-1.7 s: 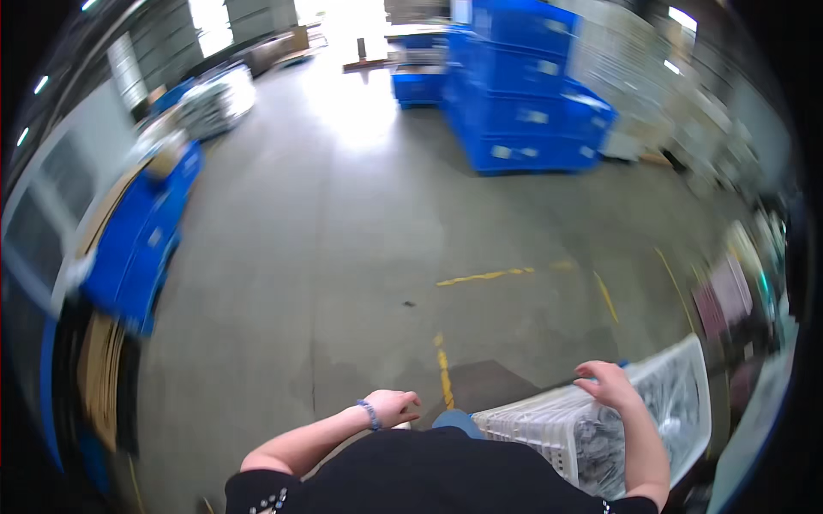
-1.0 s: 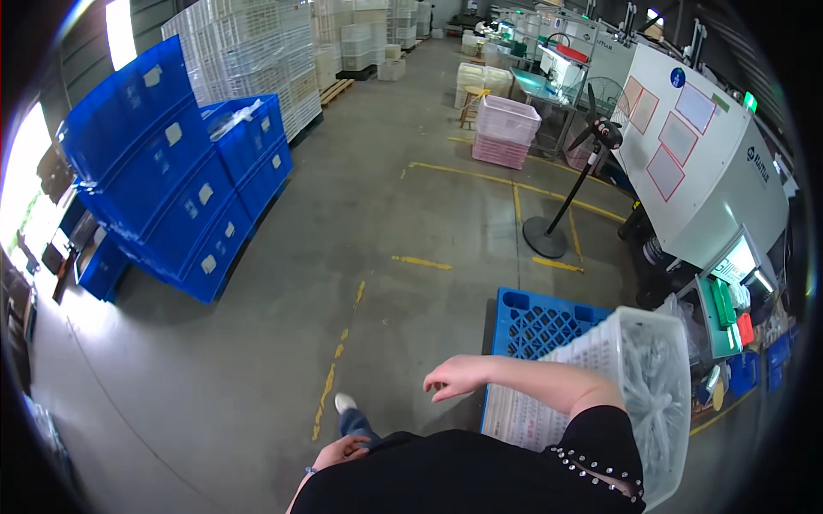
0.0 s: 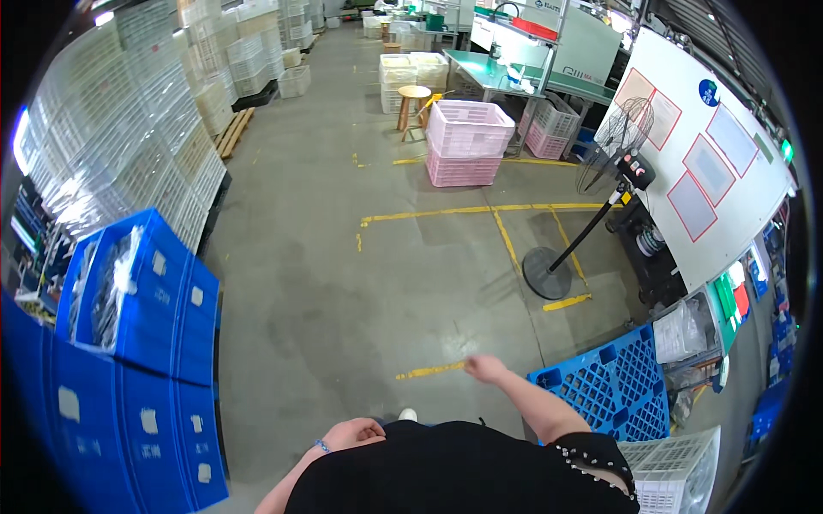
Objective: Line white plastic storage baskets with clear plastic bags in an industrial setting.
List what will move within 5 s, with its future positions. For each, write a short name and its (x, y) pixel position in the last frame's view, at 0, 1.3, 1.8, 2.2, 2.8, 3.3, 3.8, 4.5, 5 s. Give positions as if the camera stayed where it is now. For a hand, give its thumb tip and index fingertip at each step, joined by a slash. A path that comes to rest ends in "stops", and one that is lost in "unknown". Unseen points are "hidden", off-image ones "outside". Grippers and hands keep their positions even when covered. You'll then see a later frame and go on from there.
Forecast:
left hand: (380, 441)/(381, 437) (333, 116)/(335, 119) (331, 78)/(333, 80) (341, 67)/(342, 68) (341, 68)/(341, 70) (359, 71)/(354, 73) (356, 79)/(351, 81) (351, 83)/(347, 85) (340, 83)/(337, 86)
right hand: (465, 370)/(469, 366) (384, 110)/(387, 113) (385, 134)/(386, 139) (390, 93)/(393, 96) (385, 95)/(386, 99) (393, 100)/(393, 103) (414, 110)/(415, 114) (420, 108)/(421, 112) (395, 86)/(397, 90)

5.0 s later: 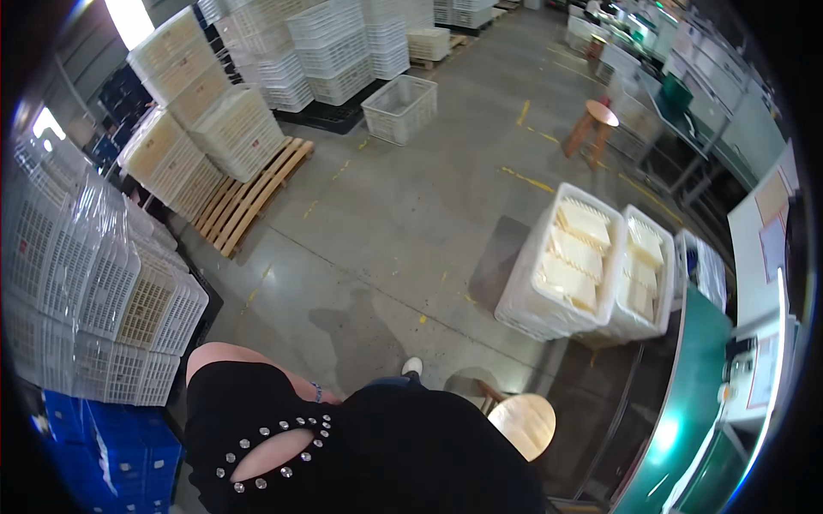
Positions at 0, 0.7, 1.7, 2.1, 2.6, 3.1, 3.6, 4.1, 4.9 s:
left hand: (346, 418)/(339, 419) (329, 346)/(328, 355) (312, 120)/(313, 121) (320, 78)/(322, 81) (307, 62)/(309, 64) (292, 99)/(293, 102) (298, 88)/(297, 101) (299, 93)/(302, 101) (302, 106)/(297, 106)
right hand: (507, 433)/(506, 435) (506, 316)/(506, 323) (427, 113)/(430, 117) (384, 79)/(389, 82) (304, 18)/(304, 12) (306, 22)/(305, 19) stops

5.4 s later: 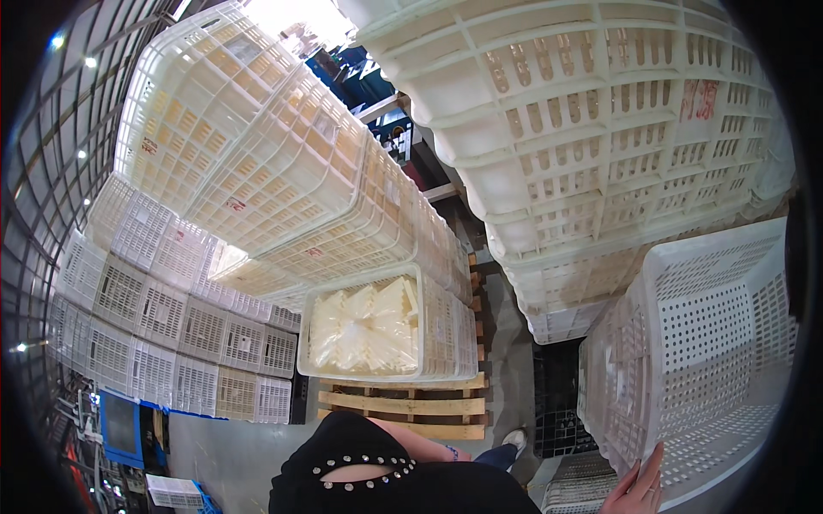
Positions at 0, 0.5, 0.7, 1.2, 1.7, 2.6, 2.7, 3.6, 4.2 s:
white perforated plastic basket: (714, 360) (714, 359) (713, 356) (705, 368) (703, 371) (714, 368) (713, 368) (703, 377) (687, 398)
left hand: (470, 481)/(469, 478) (472, 471)/(468, 470) (471, 471)/(466, 469) (456, 484)/(450, 477) (459, 484)/(445, 477) (499, 449)/(498, 446) (498, 448)/(497, 445) (640, 344)/(651, 297) (551, 498)/(565, 491)
right hand: (645, 460)/(663, 443) (646, 460)/(663, 442) (644, 465)/(661, 446) (648, 464)/(665, 450) (647, 462)/(667, 450) (643, 466)/(659, 457) (641, 474)/(657, 466) outside outside

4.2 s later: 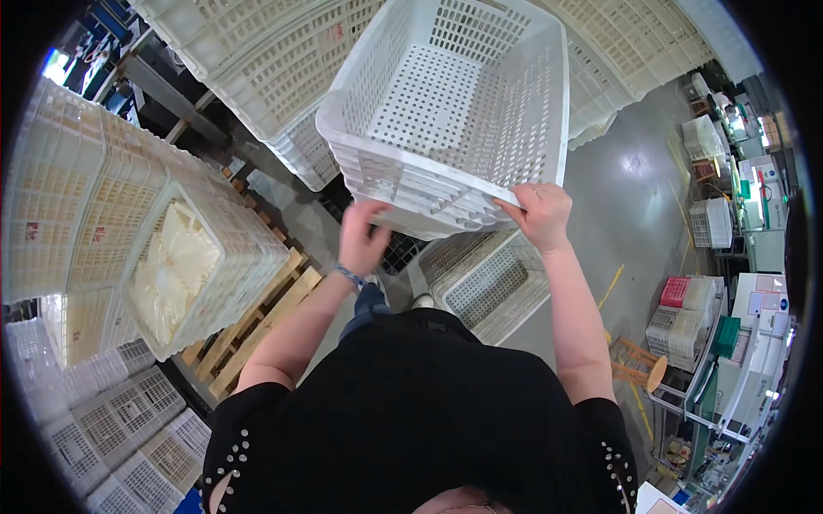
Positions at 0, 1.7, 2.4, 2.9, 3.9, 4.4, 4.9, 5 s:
white perforated plastic basket: (447, 109) (469, 102) (489, 168) (475, 192) (514, 294) (506, 284) (529, 275) (535, 286)
left hand: (384, 225)/(386, 206) (348, 118)/(334, 111) (319, 193)/(327, 163) (343, 217)/(352, 175) (434, 292)/(440, 278) (431, 280)/(431, 266) (460, 293)/(459, 279) (464, 314)/(462, 303)
right hand: (501, 199)/(519, 198) (505, 197)/(529, 199) (549, 267)/(575, 233) (522, 330)/(543, 298) (494, 377)/(508, 371) (486, 361)/(495, 362) (537, 340)/(551, 340) (539, 348)/(555, 348)

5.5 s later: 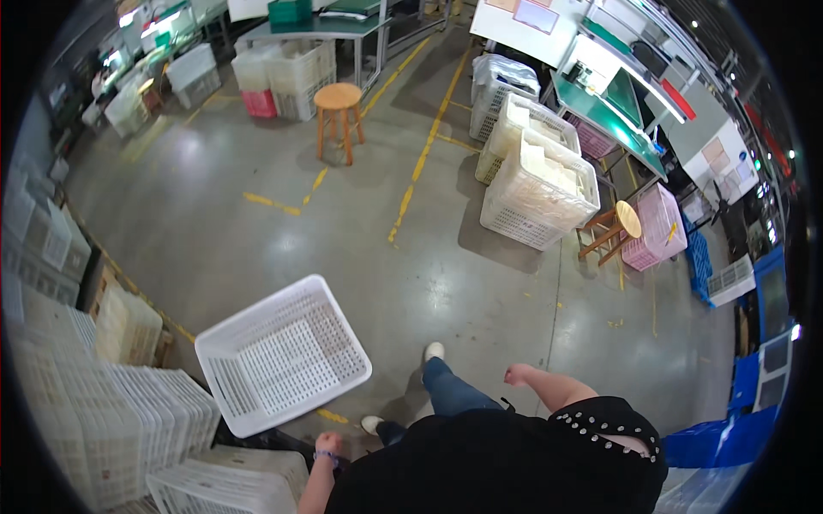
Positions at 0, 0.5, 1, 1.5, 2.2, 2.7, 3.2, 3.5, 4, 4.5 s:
left hand: (333, 431)/(336, 435) (382, 337)/(382, 340) (395, 200)/(392, 204) (444, 110)/(442, 113) (452, 60)/(450, 62) (513, 3)/(518, 5) (495, 65)/(498, 61) (492, 67)/(498, 68) (494, 65)/(495, 65) (492, 65)/(491, 65)
right hand: (503, 382)/(504, 380) (482, 266)/(479, 267) (536, 211)/(536, 215) (516, 166)/(515, 170) (508, 110)/(508, 114) (518, 99)/(517, 103) (506, 95)/(503, 97) (504, 84)/(503, 87) (507, 87)/(506, 90) (512, 72)/(513, 75)

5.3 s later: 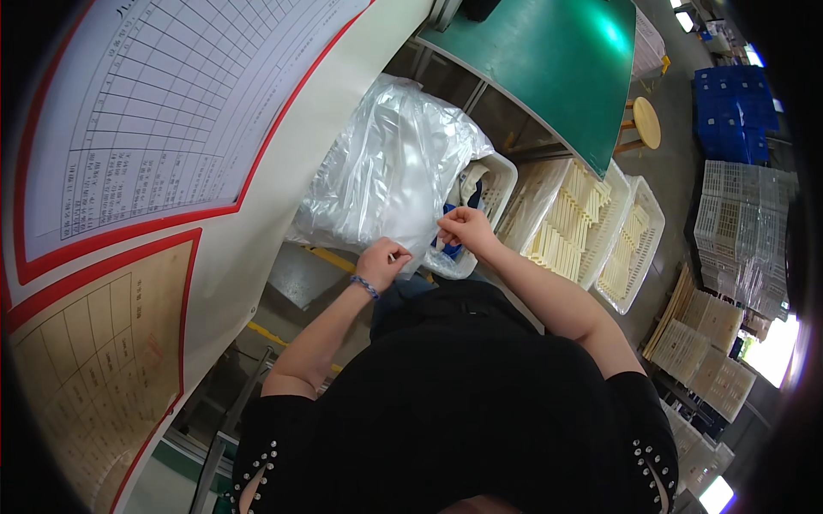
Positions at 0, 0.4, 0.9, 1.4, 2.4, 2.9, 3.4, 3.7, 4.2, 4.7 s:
left hand: (409, 259)/(405, 248) (408, 250)/(406, 253) (342, 234)/(336, 219) (324, 214)/(315, 208) (391, 223)/(384, 232) (332, 210)/(328, 215) (347, 210)/(341, 195) (384, 239)/(382, 232) (394, 252)/(385, 250) (410, 249)/(406, 258)
right hand: (441, 222)/(442, 226) (452, 218)/(453, 222) (460, 225)/(462, 228) (457, 228)/(462, 224) (400, 237)/(404, 235) (419, 233)/(422, 233) (445, 236)/(447, 238) (450, 233)/(452, 234) (448, 232)/(451, 234) (422, 246)/(431, 251)

